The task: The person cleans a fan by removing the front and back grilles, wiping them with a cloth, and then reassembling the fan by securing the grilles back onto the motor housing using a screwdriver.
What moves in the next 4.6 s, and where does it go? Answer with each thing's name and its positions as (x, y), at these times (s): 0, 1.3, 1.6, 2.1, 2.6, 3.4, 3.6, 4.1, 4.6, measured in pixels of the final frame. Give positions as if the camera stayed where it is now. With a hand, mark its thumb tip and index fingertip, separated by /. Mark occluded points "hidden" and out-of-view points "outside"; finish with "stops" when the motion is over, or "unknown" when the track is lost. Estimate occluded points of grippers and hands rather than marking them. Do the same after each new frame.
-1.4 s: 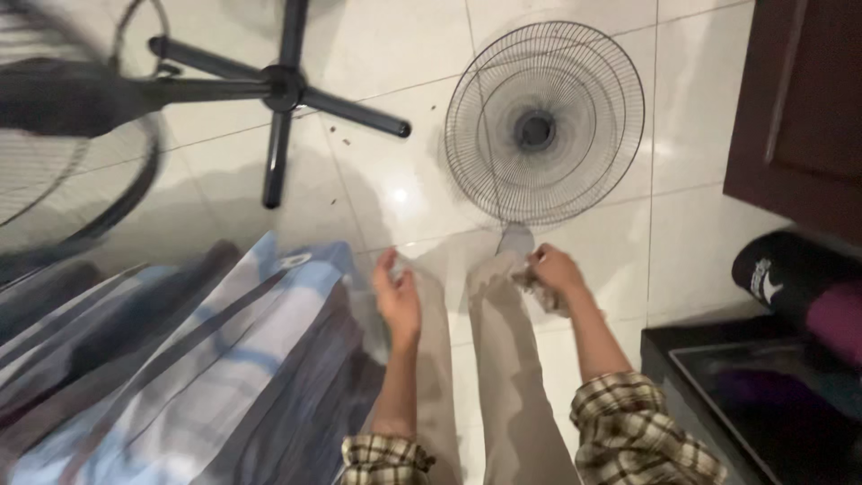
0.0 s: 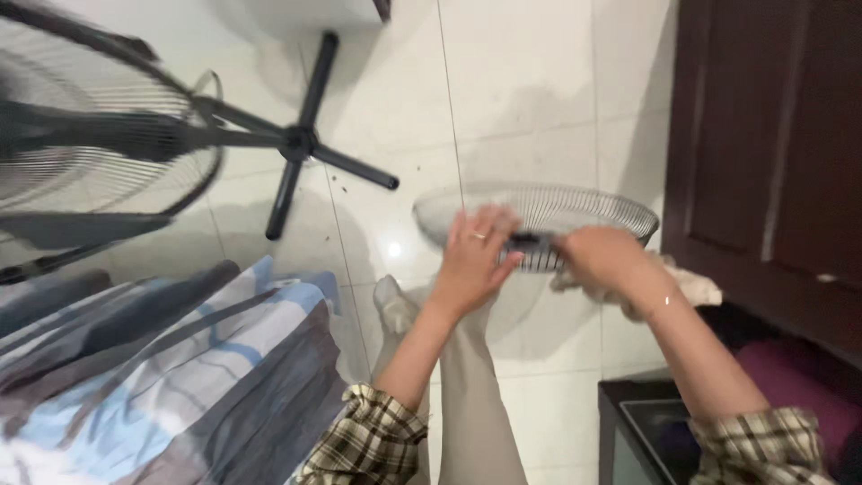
black wire front fan grille: (536, 229) (438, 334) (346, 223) (204, 115) (342, 253) (170, 399) outside outside outside
beige cleaning cloth: (646, 286) outside (504, 267) (485, 307) outside (653, 143) (576, 158) (356, 267) (289, 313)
left hand: (519, 257)/(514, 220) outside outside outside outside outside outside outside outside

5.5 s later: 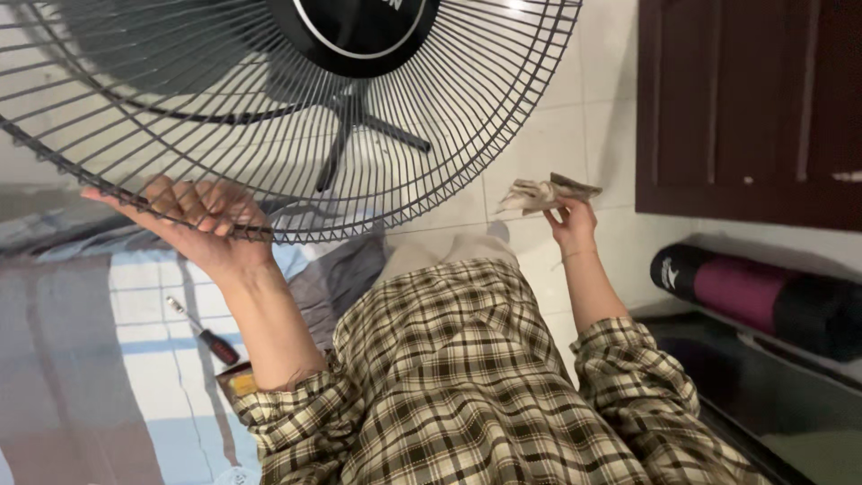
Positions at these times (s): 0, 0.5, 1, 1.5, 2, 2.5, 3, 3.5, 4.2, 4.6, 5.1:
black wire front fan grille: (317, 47) (503, 71) (622, 128) (490, 41) (502, 82) (488, 44) (460, 18) (467, 39) (434, 129) (436, 134) (446, 131)
beige cleaning cloth: (545, 195) (555, 257) stops
left hand: (95, 205)/(168, 222) (299, 160)/(343, 204) (413, 175)/(439, 194) (287, 70)/(283, 42) outside outside outside (289, 51)/(302, 55) (324, 87)/(341, 69) (322, 85)/(346, 70) (321, 89)/(350, 81)
right hand: (561, 201)/(571, 189) (659, 185)/(625, 180) (761, 179)/(744, 196) (670, 82)/(651, 106) (712, 67)/(687, 86) (684, 32)/(667, 54) (647, 10)/(623, 10) (667, 12)/(650, 29) (620, 37)/(596, 87) (613, 48)/(593, 93) (631, 29)/(602, 67)

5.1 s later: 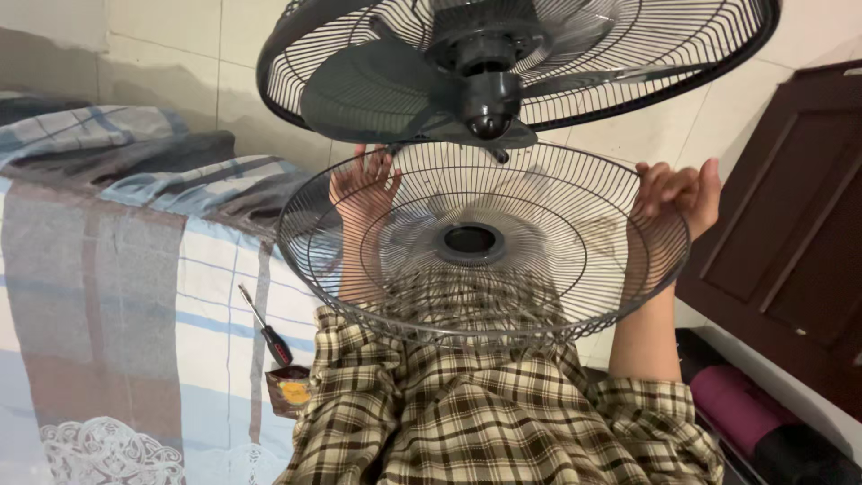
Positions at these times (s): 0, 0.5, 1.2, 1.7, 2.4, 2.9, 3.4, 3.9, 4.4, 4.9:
black wire front fan grille: (478, 242) (482, 195) (494, 125) (500, 111) (548, 107) (540, 90) (524, 89) (520, 89) (512, 88) (519, 88)
left hand: (334, 170)/(364, 144) (335, 172)/(364, 145) (345, 168)/(366, 144) (348, 153)/(378, 134) (369, 178)/(392, 161) (367, 152)/(379, 140) (366, 149)/(386, 139) (344, 134)/(379, 122) (323, 138)/(354, 119) (333, 127)/(356, 114)
right hand: (717, 161)/(672, 196) (738, 94)/(711, 64) (745, 108)/(733, 64) (750, 81)/(727, 43) (763, 114)/(738, 68) (765, 99)/(729, 55) (752, 106)/(722, 56) (730, 115)/(700, 79) (730, 127)/(713, 80) (730, 114)/(703, 68)

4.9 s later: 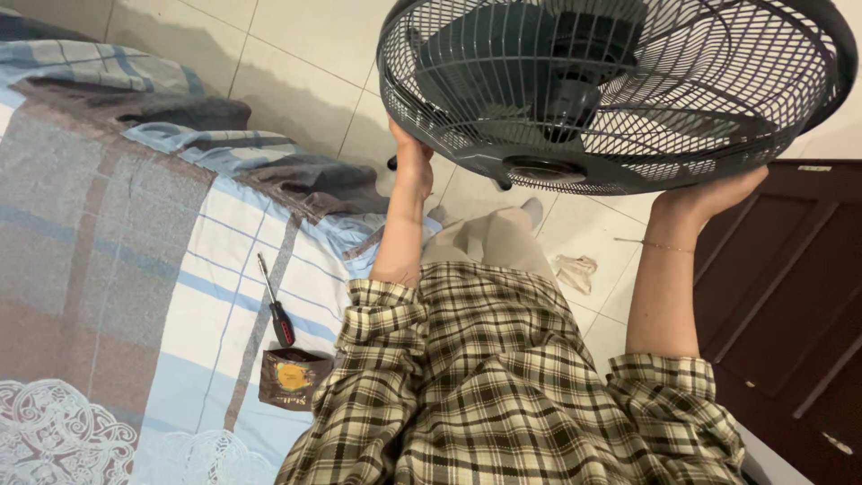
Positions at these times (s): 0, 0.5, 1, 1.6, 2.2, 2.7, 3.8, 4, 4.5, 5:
black wire front fan grille: (582, 105) (574, 107) (562, 82) (560, 68) (545, 73) (545, 78) (564, 73) (569, 67) (571, 74) (571, 76)
left hand: (391, 110)/(408, 105) (390, 115)/(403, 104) (405, 128)/(374, 98) (453, 127)/(364, 74) (375, 90)/(338, 59) (364, 74)/(345, 47) (396, 87)/outside (403, 88)/outside stops
right hand: (765, 154)/(745, 115) (767, 155)/(756, 117) (748, 144)/(741, 115) (711, 164)/(742, 111) (697, 167)/(768, 112) (690, 173)/(767, 124) (677, 166)/(764, 122) (680, 163)/(767, 118) (677, 172)/(769, 128) (678, 169)/(769, 126)

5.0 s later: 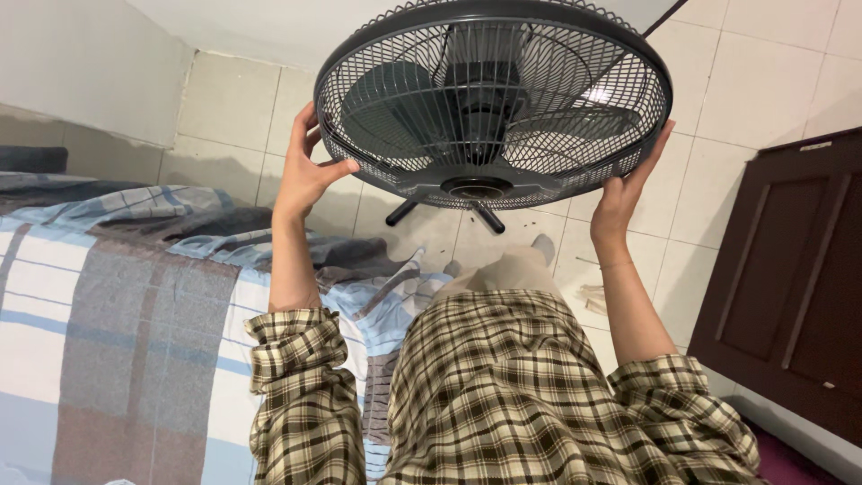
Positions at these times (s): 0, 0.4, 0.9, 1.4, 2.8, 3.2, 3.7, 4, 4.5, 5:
black wire front fan grille: (488, 124) (484, 115) (484, 109) (485, 107) (489, 108) (484, 100) (489, 108) stops
left hand: (361, 167)/(319, 100) (360, 157)/(313, 100) (357, 153)/(314, 109) (340, 139)/(307, 104) (342, 129)/(304, 99) (337, 128)/(302, 94) (326, 131)/(306, 102) (317, 111)/(306, 104) (307, 95)/(303, 77) (310, 94)/(302, 86)
right hand: (607, 175)/(668, 122) (603, 166)/(669, 107) (597, 154)/(670, 94) (599, 146)/(671, 81) (652, 114)/(676, 78) (644, 102)/(675, 66) (623, 108)/(676, 71) (628, 91)/(668, 62) stops

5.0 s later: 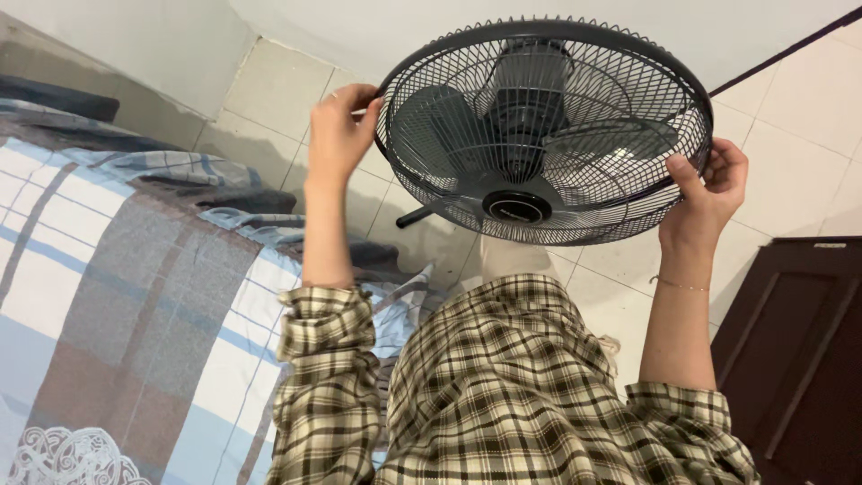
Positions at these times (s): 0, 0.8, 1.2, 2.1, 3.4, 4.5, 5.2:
black wire front fan grille: (536, 148) (539, 140) (530, 142) (506, 176) (449, 203) (495, 164) (489, 151)
left hand: (378, 99)/(373, 90) (425, 64)/(421, 33) (385, 182)/(398, 181) (374, 182)/(406, 173) (362, 175)/(393, 172) (393, 158)/(438, 156) (377, 159)/(415, 162)
right hand: (672, 158)/(711, 140) (666, 160)/(708, 142) (661, 164)/(706, 143) (641, 216)/(684, 185) (651, 235)/(661, 195) (654, 218)/(658, 196) (656, 216)/(665, 197)

